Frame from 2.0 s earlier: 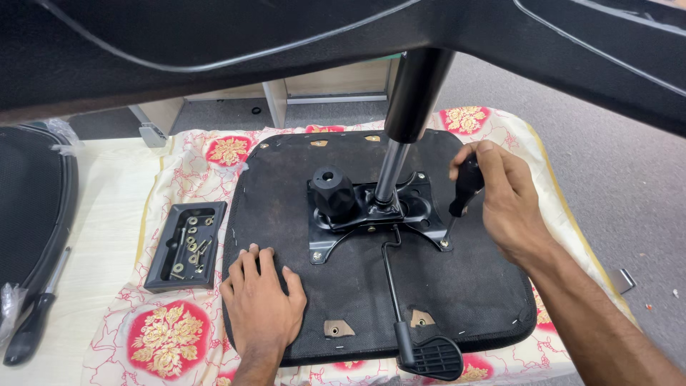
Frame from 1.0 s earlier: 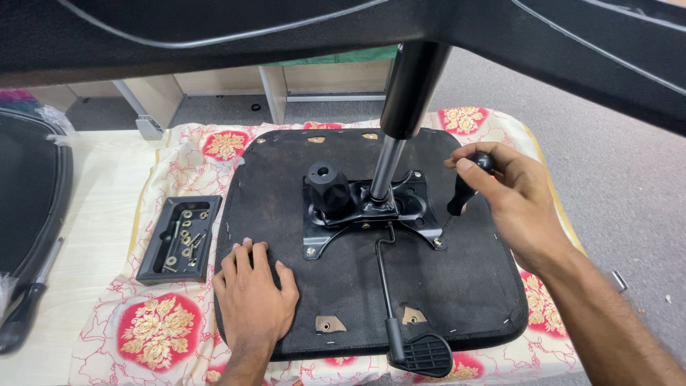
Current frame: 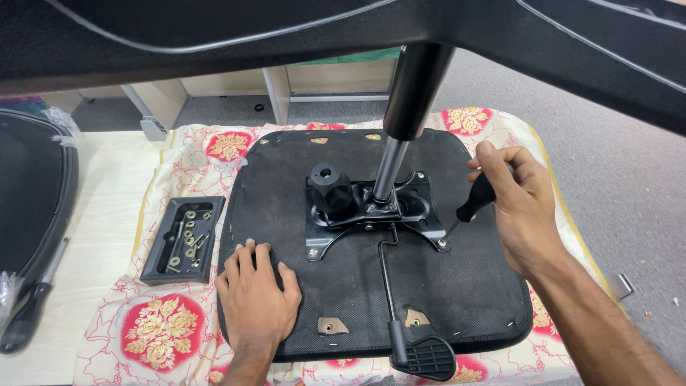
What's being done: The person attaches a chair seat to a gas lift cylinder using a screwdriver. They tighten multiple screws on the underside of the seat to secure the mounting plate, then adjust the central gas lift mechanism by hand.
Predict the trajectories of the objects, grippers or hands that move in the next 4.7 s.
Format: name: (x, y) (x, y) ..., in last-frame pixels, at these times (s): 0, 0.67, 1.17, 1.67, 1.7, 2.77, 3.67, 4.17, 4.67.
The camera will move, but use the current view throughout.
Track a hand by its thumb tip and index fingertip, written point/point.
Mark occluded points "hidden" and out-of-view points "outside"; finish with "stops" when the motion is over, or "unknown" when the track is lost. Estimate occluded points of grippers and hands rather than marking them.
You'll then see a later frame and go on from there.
left hand: (282, 266)/(262, 247) (281, 268)/(263, 248) (281, 269)/(261, 248) (281, 269)/(261, 249) (281, 268)/(261, 249) (281, 269)/(262, 250) (350, 260)/(311, 227) (343, 252)/(311, 228) (334, 246)/(311, 227)
right hand: (487, 149)/(477, 168) (510, 144)/(484, 155) (488, 160)/(494, 159) (500, 147)/(480, 154) (503, 144)/(482, 155) (473, 218)/(465, 199) (468, 199)/(461, 180) (464, 180)/(468, 168) (465, 160)/(463, 165)

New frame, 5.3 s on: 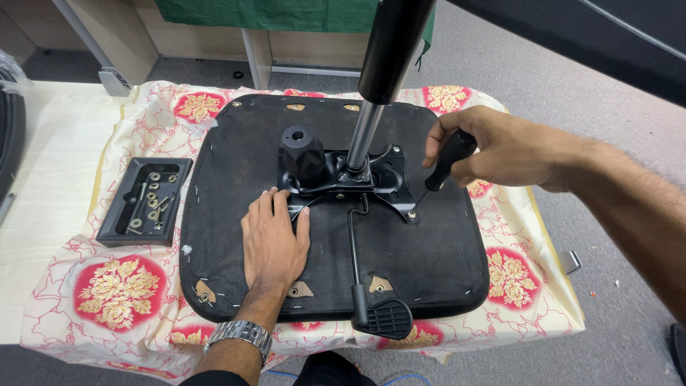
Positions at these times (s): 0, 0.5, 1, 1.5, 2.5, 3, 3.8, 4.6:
black-handled screwdriver: (441, 172) (442, 165) (442, 165) (448, 162) (450, 174) (448, 166) (438, 166) (455, 171)
right hand: (441, 178)/(431, 157) (439, 157)/(446, 129) (442, 157)/(446, 134) (464, 111)/(459, 123) (490, 116)/(468, 145) (492, 104)/(457, 139) (460, 118)/(444, 123) (506, 104)/(474, 130)

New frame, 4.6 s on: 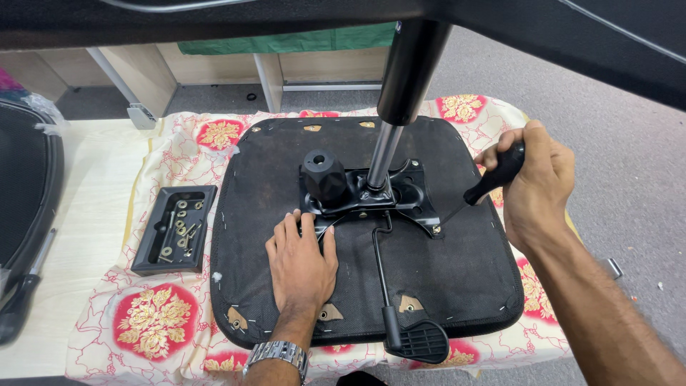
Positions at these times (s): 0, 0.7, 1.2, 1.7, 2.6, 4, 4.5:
black-handled screwdriver: (481, 187) (474, 180) (471, 183) (479, 180) (467, 186) (474, 186) (484, 189)
black five-legged chair base: (433, 7) (433, 7) (433, 7) (433, 7) (433, 7) outside outside
left hand: (329, 229)/(309, 217) (330, 230)/(309, 218) (330, 230)/(309, 218) (330, 230)/(309, 218) (478, 151)/(482, 131) (487, 144)/(478, 142) (520, 155)/(498, 146)
right hand: (530, 118)/(499, 145) (514, 121)/(484, 135) (497, 132)/(484, 152) (516, 127)/(492, 145) (480, 138)/(453, 153) (679, 83)/outside (479, 257)/(501, 228)

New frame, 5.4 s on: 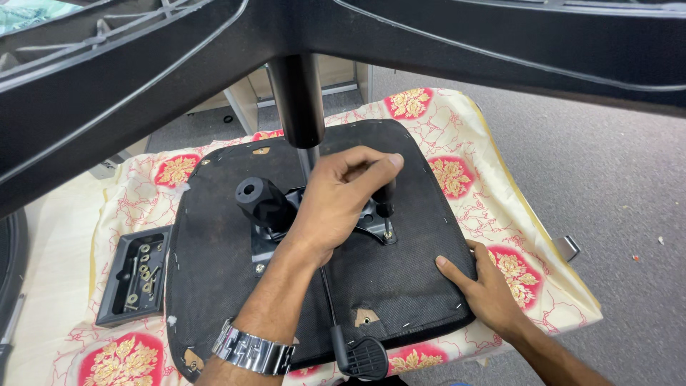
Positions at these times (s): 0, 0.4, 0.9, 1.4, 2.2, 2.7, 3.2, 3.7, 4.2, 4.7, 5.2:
black-handled screwdriver: (384, 200) (385, 207) (391, 194) (381, 183) (376, 186) (378, 183) (393, 183) (384, 191) (380, 191) (392, 183) (391, 185)
left hand: (400, 159)/(406, 171) (402, 140)/(412, 164) (419, 159)/(385, 167) (376, 124)/(396, 138) (360, 132)/(387, 148) (417, 147)/(389, 151) (410, 143)/(411, 150) (414, 122)/(414, 163) (413, 145)/(376, 153) (407, 124)/(416, 157) (441, 152)/(374, 168)

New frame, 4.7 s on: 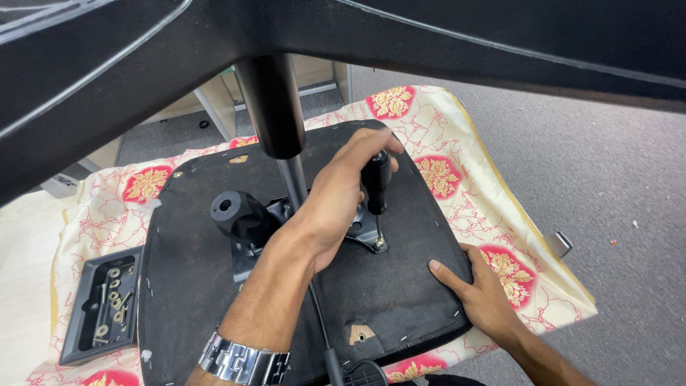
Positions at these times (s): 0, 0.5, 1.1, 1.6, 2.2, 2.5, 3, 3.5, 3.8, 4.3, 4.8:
black-handled screwdriver: (376, 197) (375, 200) (382, 187) (370, 180) (376, 200) (364, 192) (394, 199) (379, 197) (381, 194) (355, 190) (384, 199)
left hand: (388, 134)/(400, 167) (426, 162)/(356, 182) (391, 146)/(412, 126) (414, 146)/(401, 142) (400, 163)/(369, 174) (399, 150)/(391, 165) (437, 169)/(388, 182) (386, 135)/(393, 173) (402, 142)/(374, 170) (388, 139)/(389, 176) (406, 152)/(386, 169)

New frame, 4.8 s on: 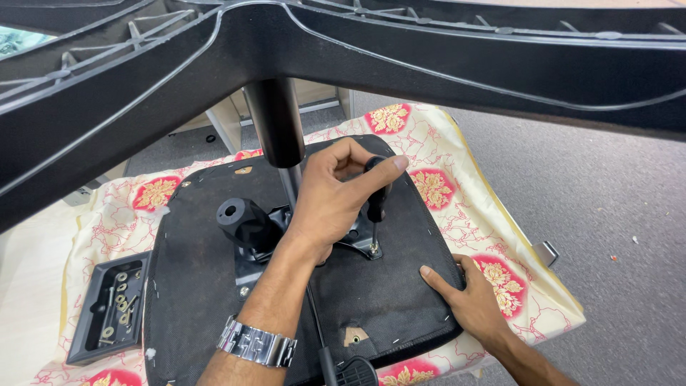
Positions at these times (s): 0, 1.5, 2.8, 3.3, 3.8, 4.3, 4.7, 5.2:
black-handled screwdriver: (376, 204) (394, 214) (393, 207) (379, 204) (384, 207) (378, 206) (377, 209) (380, 215)
left hand: (396, 162)/(378, 177) (431, 184)/(420, 171) (296, 325)/(248, 278) (297, 321)/(248, 278) unknown
right hand: (425, 271)/(444, 264) (413, 253)/(436, 216) (398, 204)/(399, 172) (365, 176)/(374, 175) (389, 211)/(380, 193) (384, 207)/(375, 185) (373, 200)/(373, 182) (359, 202)/(379, 191)

